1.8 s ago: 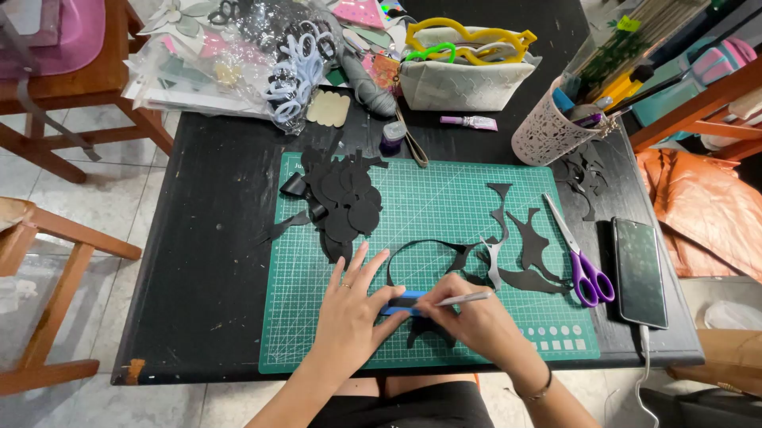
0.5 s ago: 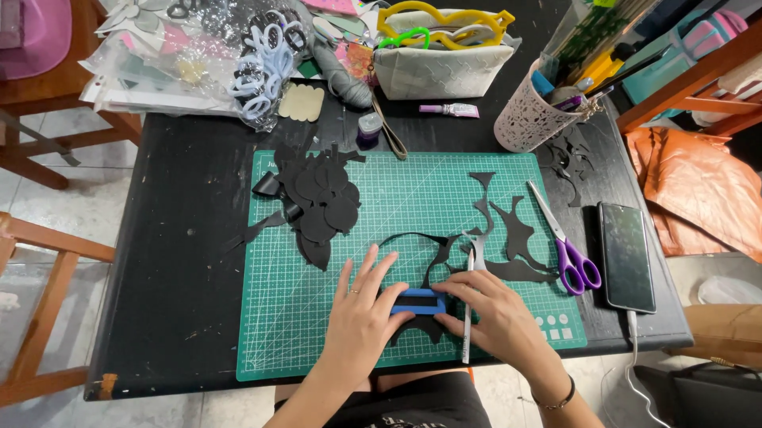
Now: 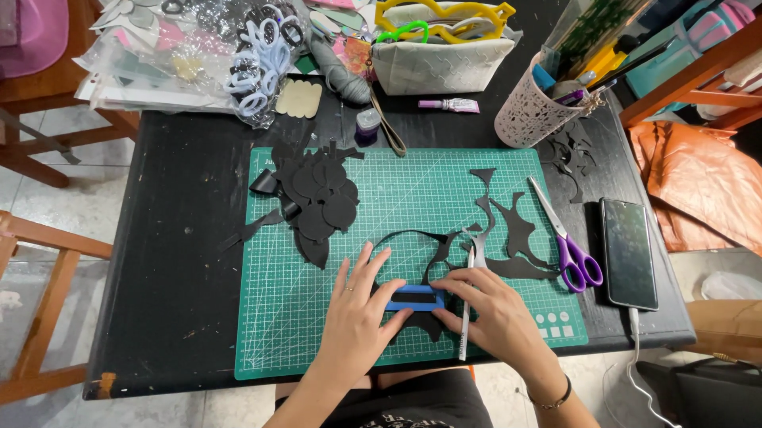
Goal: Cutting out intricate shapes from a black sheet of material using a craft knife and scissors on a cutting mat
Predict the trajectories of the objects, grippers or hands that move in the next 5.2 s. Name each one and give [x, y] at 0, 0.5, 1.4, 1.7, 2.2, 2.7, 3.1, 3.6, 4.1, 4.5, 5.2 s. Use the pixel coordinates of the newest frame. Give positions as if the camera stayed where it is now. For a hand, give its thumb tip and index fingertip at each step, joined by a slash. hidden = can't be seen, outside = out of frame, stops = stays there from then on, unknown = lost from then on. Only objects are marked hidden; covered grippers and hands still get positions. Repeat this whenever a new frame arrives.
blue rectangular template: [416, 298] [414, 298] [415, 298] [415, 298] [413, 299] [412, 299] [415, 299] [416, 298] [414, 298] [416, 299] [404, 335]
white marking pen: [466, 306] [466, 306] [465, 305] [495, 304] [472, 299] [470, 298] [484, 298] [487, 293] [473, 291] [480, 292] [493, 345]
left hand: [409, 309]/[403, 286] [409, 309]/[403, 287] [409, 308]/[403, 290] [411, 307]/[400, 294] [409, 306]/[402, 293] [410, 308]/[402, 294] [410, 308]/[400, 293] [410, 308]/[401, 293] [410, 307]/[401, 294] [411, 308]/[401, 294] [398, 351]/[387, 324]
right hand: [435, 312]/[433, 284] [434, 310]/[433, 283] [434, 311]/[432, 283] [478, 290]/[457, 297] [439, 296]/[453, 295] [438, 294]/[450, 298] [455, 290]/[468, 296] [457, 288]/[471, 294] [441, 290]/[455, 294] [447, 291]/[459, 296] [450, 341]/[449, 308]

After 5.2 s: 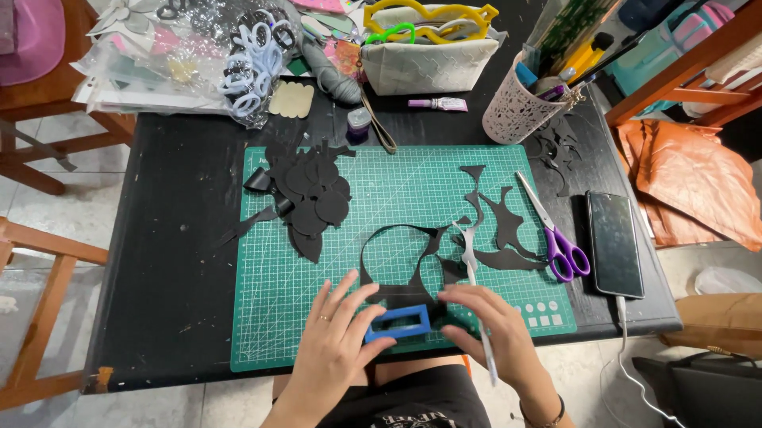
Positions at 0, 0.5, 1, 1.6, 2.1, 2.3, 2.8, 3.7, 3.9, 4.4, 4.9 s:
blue rectangular template: [398, 323] [420, 304] [421, 307] [424, 297] [420, 303] [418, 303] [413, 300] [420, 303] [424, 304] stops
white marking pen: [483, 331] [476, 311] [478, 314] [483, 310] [480, 313] [476, 315] [470, 310] [481, 313] [484, 316] stops
left hand: [392, 339]/[381, 312] [413, 316]/[405, 292] [414, 318]/[407, 295] [416, 321]/[404, 269] [417, 317]/[411, 284] [416, 316]/[409, 285] [416, 325]/[409, 276] [413, 316]/[407, 288] stops
right hand: [442, 328]/[441, 296] [433, 318]/[438, 289] [438, 322]/[442, 292] [443, 312]/[446, 285] [441, 317]/[443, 290] [437, 318]/[439, 291] [432, 315]/[433, 287] [440, 318]/[442, 291] [443, 319]/[445, 292] stops

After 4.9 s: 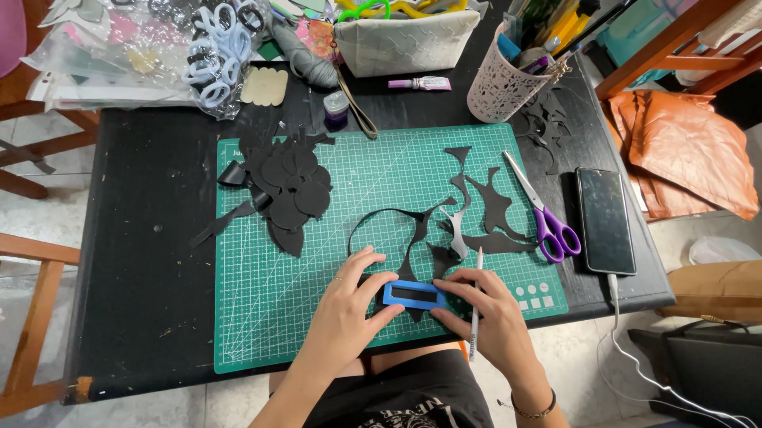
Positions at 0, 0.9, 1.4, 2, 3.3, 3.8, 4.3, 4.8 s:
blue rectangular template: [414, 295] [415, 295] [415, 296] [415, 295] [416, 296] [414, 298] [394, 295] [393, 291]
white marking pen: [476, 304] [507, 293] [482, 316] [480, 316] [478, 296] [486, 312] [454, 292] [450, 289]
left hand: [401, 307]/[396, 281] [416, 305]/[414, 282] [415, 304]/[414, 285] [417, 304]/[412, 287] [418, 305]/[412, 288] [418, 306]/[414, 288] [392, 304]/[392, 284] [392, 305]/[389, 276]
right hand: [435, 310]/[435, 281] [488, 295]/[499, 288] [453, 309]/[464, 303] [451, 307]/[461, 305] [450, 297]/[464, 295] [462, 289]/[439, 287] [412, 310]/[414, 280] [411, 302]/[413, 277]

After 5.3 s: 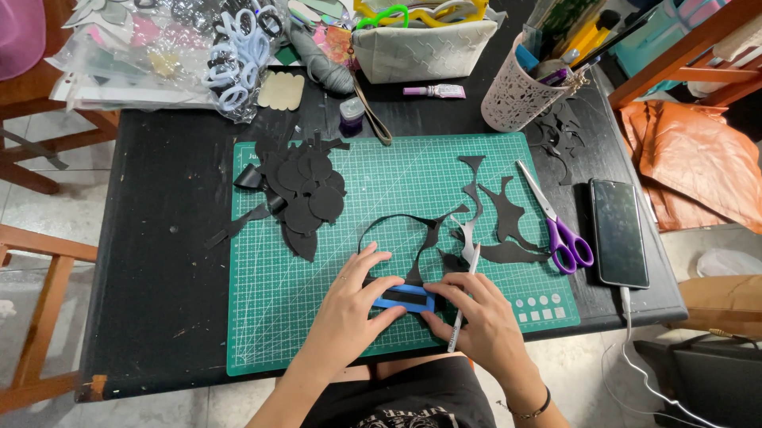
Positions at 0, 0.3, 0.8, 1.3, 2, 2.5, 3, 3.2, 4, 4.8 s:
white marking pen: [463, 298] [463, 298] [476, 311] [476, 297] [455, 308] [442, 308] [465, 302] [444, 302] [478, 301] [508, 323]
left hand: [403, 309]/[402, 285] [404, 308]/[404, 289] [405, 308]/[405, 287] [405, 308]/[403, 289] [405, 308]/[401, 289] [405, 308]/[401, 292] [403, 309]/[402, 290] [404, 309]/[402, 291] [405, 311]/[401, 290] [396, 324]/[394, 298]
right hand: [424, 311]/[426, 286] [422, 312]/[425, 285] [482, 316]/[448, 295] [468, 301]/[488, 296] [435, 301]/[454, 304] [423, 302]/[439, 305] [447, 294]/[467, 300] [429, 297]/[446, 301] [468, 293]/[479, 295] [493, 314]/[471, 303]

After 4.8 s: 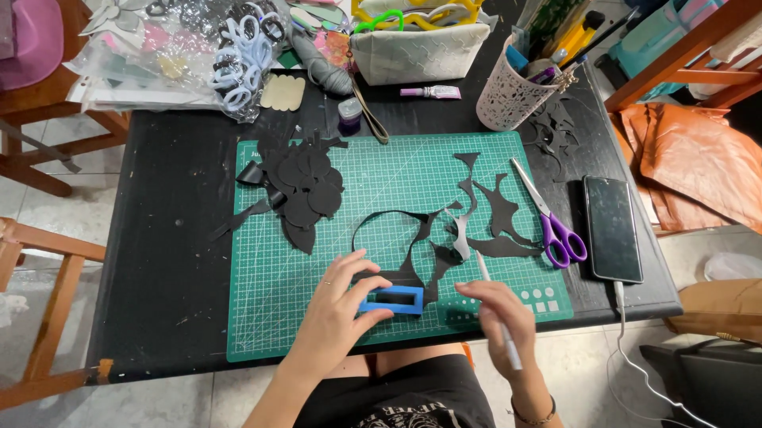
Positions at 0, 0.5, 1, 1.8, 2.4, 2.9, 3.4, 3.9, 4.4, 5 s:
white marking pen: [499, 311] [466, 297] [466, 296] [465, 294] [465, 294] [496, 304] [471, 309] [433, 303] [475, 302] [469, 304]
left hand: [390, 313]/[388, 288] [398, 312]/[396, 287] [397, 312]/[395, 281] [397, 312]/[396, 285] [405, 308]/[403, 286] stops
right hand: [484, 304]/[463, 293] [422, 315]/[427, 288] [423, 313]/[429, 287] [422, 311]/[427, 287] [422, 311]/[426, 288] [471, 303]/[479, 299] [441, 306]/[453, 303] [404, 304]/[416, 297] [443, 301]/[458, 305] [439, 304]/[455, 306]

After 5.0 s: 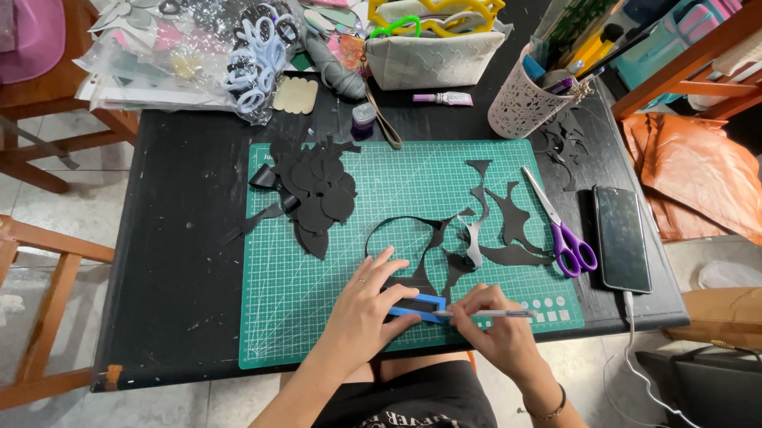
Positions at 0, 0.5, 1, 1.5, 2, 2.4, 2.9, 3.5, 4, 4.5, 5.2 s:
blue rectangular template: [417, 307] [416, 308] [403, 292] [390, 284] [410, 235] [415, 247] [415, 247] [415, 247] [415, 247] hidden hidden
white marking pen: [486, 313] [466, 304] [565, 286] [595, 321] [537, 259] stops
purple-handled scissors: [560, 229] [560, 229] [560, 229] [560, 229] [561, 229] [560, 231] [559, 230] [539, 357] [508, 321] [546, 287] [508, 310]
black sheet with cut-out edges: [420, 288] [420, 288] [420, 288] [420, 288] [420, 288] [425, 294] [430, 290] [438, 294] [440, 292] [464, 221] [441, 241]
left hand: [418, 315]/[413, 297] [419, 316]/[414, 299] [391, 306]/[387, 271] [373, 298]/[361, 264] [396, 252]/[387, 230] [419, 301]/[401, 281] [426, 290]/[416, 279] [429, 288]/[427, 288] [431, 286]/[429, 285] [446, 223]/[446, 209] [421, 247]/[404, 233]
right hand: [454, 312]/[470, 314] [435, 305]/[451, 307] [550, 302]/[547, 289] [552, 298]/[551, 287] [573, 268]/[572, 255] [575, 278]/[575, 259] [575, 261]/[578, 234] [577, 402]/[549, 393] [519, 354]/[513, 357] [534, 318]/[515, 312] [466, 343]/[474, 341]

